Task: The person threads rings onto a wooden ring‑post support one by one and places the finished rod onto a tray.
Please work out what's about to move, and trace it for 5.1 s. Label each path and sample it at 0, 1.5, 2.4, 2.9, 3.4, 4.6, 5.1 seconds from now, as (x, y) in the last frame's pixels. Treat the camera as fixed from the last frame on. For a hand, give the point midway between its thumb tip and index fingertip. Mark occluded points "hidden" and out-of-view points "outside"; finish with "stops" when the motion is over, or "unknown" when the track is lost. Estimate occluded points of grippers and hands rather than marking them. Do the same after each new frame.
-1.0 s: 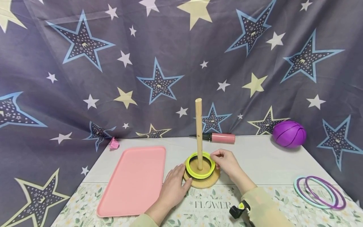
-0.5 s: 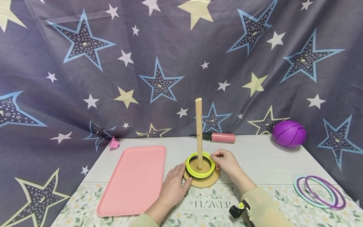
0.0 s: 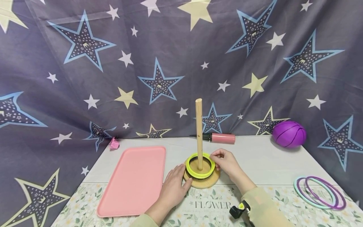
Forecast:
right hand: (207, 156) (229, 150) (261, 154) (279, 159) (297, 163) (321, 175) (319, 181)

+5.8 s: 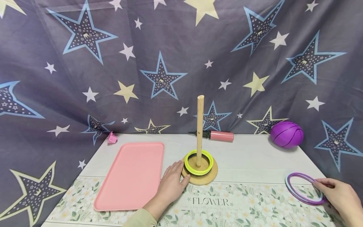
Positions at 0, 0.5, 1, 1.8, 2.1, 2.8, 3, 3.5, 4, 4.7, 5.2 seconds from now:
purple plastic ring: (306, 188) (304, 183) (299, 177) (293, 165) (287, 158) (263, 147) (258, 145) (241, 137) (226, 130) (214, 113) (207, 109)
right hand: (311, 183) (309, 175) (305, 166) (299, 158) (292, 152) (271, 140) (264, 138) (248, 130) (235, 124) (225, 108) (218, 105)

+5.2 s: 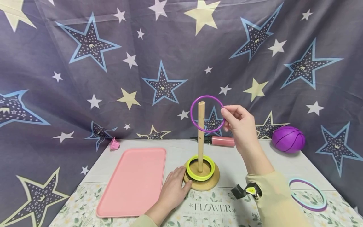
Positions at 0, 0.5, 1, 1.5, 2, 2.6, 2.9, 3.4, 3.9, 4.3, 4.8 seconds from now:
purple plastic ring: (208, 114) (205, 120) (205, 129) (205, 140) (204, 150) (203, 157) (202, 161) (202, 164) stops
right hand: (218, 110) (216, 116) (214, 125) (213, 135) (211, 144) (209, 150) (208, 153) (207, 157) (207, 158) (207, 157) (212, 156)

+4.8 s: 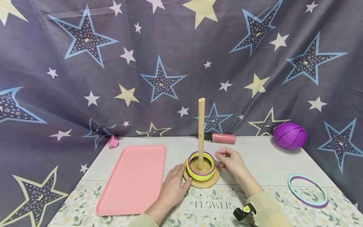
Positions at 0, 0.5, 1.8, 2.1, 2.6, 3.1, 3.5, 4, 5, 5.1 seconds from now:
right hand: (212, 154) (231, 153) (292, 166) (301, 167) (310, 171) (314, 176) (315, 178) (314, 179) (314, 184) (314, 184)

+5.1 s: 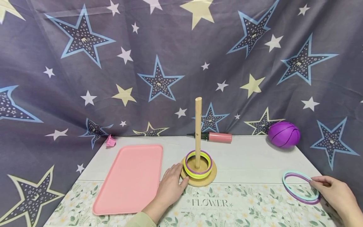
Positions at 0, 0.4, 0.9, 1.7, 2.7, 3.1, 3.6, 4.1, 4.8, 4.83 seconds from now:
mint green plastic ring: (301, 185) (301, 185) (300, 183) (296, 173) (278, 148) (266, 139) (251, 130) (233, 120) (208, 111) (208, 111)
right hand: (308, 181) (309, 180) (310, 176) (304, 165) (282, 140) (271, 131) (257, 122) (240, 111) (217, 104) (216, 104)

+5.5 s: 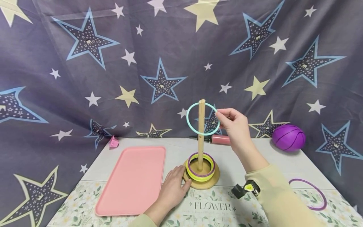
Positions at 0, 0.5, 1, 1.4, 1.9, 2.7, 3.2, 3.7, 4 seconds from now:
mint green plastic ring: (203, 119) (202, 126) (203, 135) (203, 141) (202, 151) (201, 162) stops
right hand: (212, 113) (211, 120) (211, 128) (210, 135) (208, 144) (207, 154) stops

